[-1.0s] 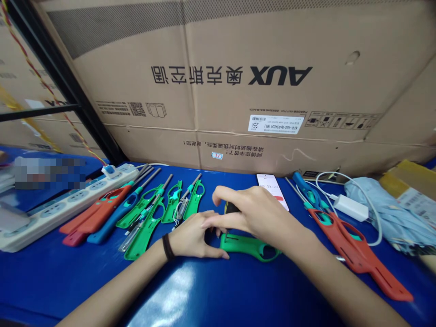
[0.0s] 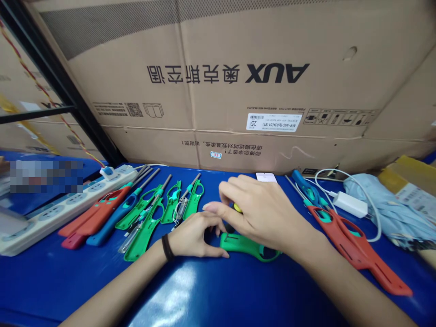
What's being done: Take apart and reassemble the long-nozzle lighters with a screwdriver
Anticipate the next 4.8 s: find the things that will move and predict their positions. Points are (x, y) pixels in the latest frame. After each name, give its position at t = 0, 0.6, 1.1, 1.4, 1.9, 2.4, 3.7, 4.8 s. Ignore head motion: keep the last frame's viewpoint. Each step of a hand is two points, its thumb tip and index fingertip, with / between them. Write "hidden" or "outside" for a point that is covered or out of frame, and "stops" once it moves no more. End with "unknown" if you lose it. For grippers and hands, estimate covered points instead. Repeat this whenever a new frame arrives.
black and yellow screwdriver: (237, 209) (238, 214) (234, 212) (309, 181) (391, 208) (343, 218) (329, 226) (349, 235)
assembled green long-nozzle lighter: (255, 248) (258, 254) (261, 264) (258, 257) (253, 275) (109, 200) (137, 208) (137, 208)
green lighter cover shell half: (194, 201) (194, 201) (194, 201) (194, 201) (194, 201) (194, 201) (222, 231) (260, 271)
metal nozzle with teal collar and wires: (191, 187) (191, 187) (191, 187) (191, 187) (191, 187) (191, 187) (230, 208) (277, 258)
left hand: (229, 259)/(224, 236) (228, 258)/(225, 239) (226, 255)/(222, 241) (220, 267)/(211, 241) (240, 305)/(222, 289) (103, 206)/(99, 211) (229, 222)/(229, 201) (181, 245)/(183, 244)
right hand: (204, 211)/(225, 211) (233, 229)/(210, 204) (219, 223)/(233, 215) (294, 169)/(306, 173) (419, 183)/(430, 199) (342, 195)/(350, 199) (328, 198)/(323, 201) (342, 193)/(324, 201)

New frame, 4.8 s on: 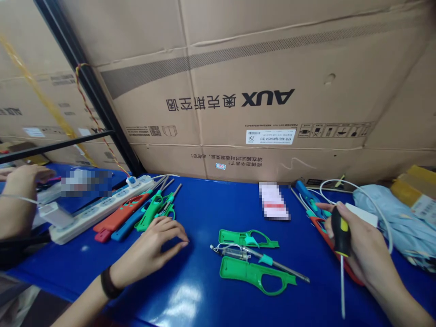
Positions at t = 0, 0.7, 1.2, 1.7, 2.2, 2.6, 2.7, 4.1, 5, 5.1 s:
black and yellow screwdriver: (341, 243) (294, 266) (290, 275) (295, 270) (296, 270) (297, 268) (297, 267) (271, 243) (274, 253) (275, 254)
green lighter base shell half: (248, 240) (251, 243) (250, 248) (250, 248) (250, 248) (250, 251) (249, 250) (246, 249) stops
green lighter cover shell half: (255, 275) (254, 283) (251, 307) stops
metal nozzle with teal collar and wires: (272, 263) (270, 262) (267, 274) (274, 272) (276, 271) (278, 269) (277, 267) (279, 274) stops
clear fuel tank: (235, 253) (235, 256) (234, 266) (235, 268) (237, 259) stops
teal plastic trigger: (251, 240) (251, 240) (251, 240) (251, 240) (250, 243) (247, 237) (241, 226) (241, 232) (244, 233) (245, 233)
left hand: (185, 243)/(187, 244) (235, 276)/(240, 252) (234, 267)/(235, 260) (223, 263)/(235, 262) (249, 261)/(258, 246) (247, 246)/(251, 242) (239, 229)/(245, 232) (240, 243)/(250, 230) (238, 243)/(242, 234) (230, 253)/(227, 252)
right hand: (332, 202)/(319, 210) (272, 273)/(272, 261) (276, 279)/(269, 275) (292, 280)/(283, 274) (291, 280)/(282, 272) (296, 277)/(289, 271) (294, 276)/(290, 271) (253, 239)/(248, 238) (265, 244)/(253, 246) (266, 245)/(254, 247)

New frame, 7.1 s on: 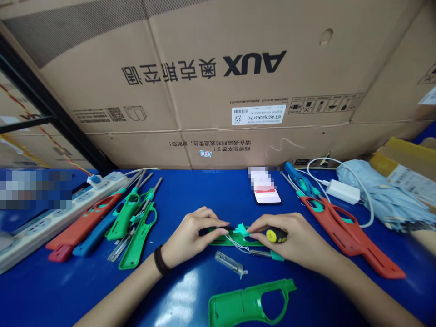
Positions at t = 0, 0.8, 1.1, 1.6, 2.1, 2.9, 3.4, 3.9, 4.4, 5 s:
black and yellow screwdriver: (277, 235) (273, 241) (272, 239) (268, 240) (267, 234) (275, 226) (273, 225) (272, 224) (262, 231) (272, 230)
green lighter base shell half: (238, 239) (234, 238) (234, 237) (232, 235) (235, 231) (233, 227) (234, 227) (240, 225) (241, 237) (229, 246)
metal nozzle with teal collar and wires: (277, 256) hidden hidden hidden hidden hidden hidden hidden (278, 242) (270, 243)
teal plastic trigger: (241, 230) (238, 230) (239, 229) (240, 227) (240, 224) (245, 218) (246, 217) (249, 217) (242, 219) (247, 225)
left hand: (226, 232)/(233, 225) (227, 229)/(234, 224) (227, 231)/(236, 225) (229, 232)/(235, 226) (231, 229)/(241, 223) (215, 223)/(226, 224) (228, 233)/(239, 220) (231, 231)/(234, 229) (234, 225)/(243, 221) (231, 230)/(232, 227)
right hand: (256, 235)/(249, 233) (258, 238)/(248, 241) (255, 237)/(246, 235) (253, 235)/(240, 228) (257, 230)/(242, 226) (259, 223)/(249, 220) (261, 225)/(250, 220) (265, 224)/(252, 217) (261, 229)/(243, 223) (260, 230)/(246, 222)

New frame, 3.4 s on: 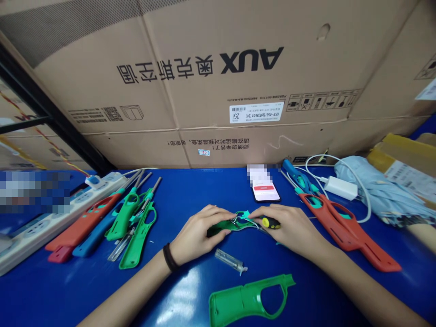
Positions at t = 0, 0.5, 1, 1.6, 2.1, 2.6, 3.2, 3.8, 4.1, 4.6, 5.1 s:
black and yellow screwdriver: (272, 223) (272, 221) (261, 228) (272, 227) (276, 229) (275, 228) (274, 234) (266, 240) (264, 241) (262, 242) (261, 246)
green lighter base shell half: (233, 224) (239, 223) (241, 235) (228, 243) (228, 243) (228, 243) (228, 243) (228, 243) (225, 247) (221, 242) (223, 241)
metal nozzle with teal collar and wires: hidden hidden (278, 239) (270, 240) (269, 240) (267, 239) (268, 244) hidden hidden hidden hidden
teal plastic trigger: (245, 215) (248, 215) (242, 217) (246, 223) (246, 225) (244, 224) (241, 226) (237, 234) (236, 235) stops
left hand: (228, 231)/(239, 218) (230, 229)/(234, 226) (234, 223)/(243, 219) (230, 228)/(231, 225) (231, 229)/(232, 225) (233, 229)/(232, 226) (233, 231)/(237, 227) (228, 237)/(232, 239) (227, 274)/(232, 234) (211, 252)/(222, 238) (216, 252)/(229, 237)
right hand: (261, 222)/(249, 218) (265, 221)/(251, 215) (261, 227)/(243, 220) (260, 227)/(246, 220) (262, 230)/(250, 224) (257, 229)/(247, 224) (258, 231)/(246, 228) (253, 239)/(242, 239) (252, 238)/(240, 239) (248, 240)/(238, 238) (252, 240)/(237, 237)

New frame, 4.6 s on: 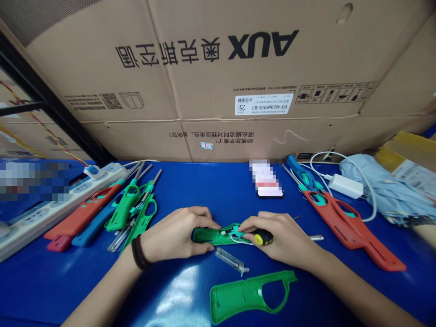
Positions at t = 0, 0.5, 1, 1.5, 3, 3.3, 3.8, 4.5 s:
black and yellow screwdriver: (264, 237) (262, 242) (263, 242) (270, 232) (269, 231) (272, 234) (270, 231) (270, 234)
left hand: (212, 246)/(223, 232) (217, 246)/(231, 232) (217, 245)/(228, 234) stops
right hand: (250, 236)/(240, 233) (254, 235)/(239, 232) (257, 239)/(236, 234) (254, 235)/(248, 233) (254, 232)/(250, 233) (256, 243)/(256, 237) (257, 233)/(256, 233) (254, 236)/(253, 236)

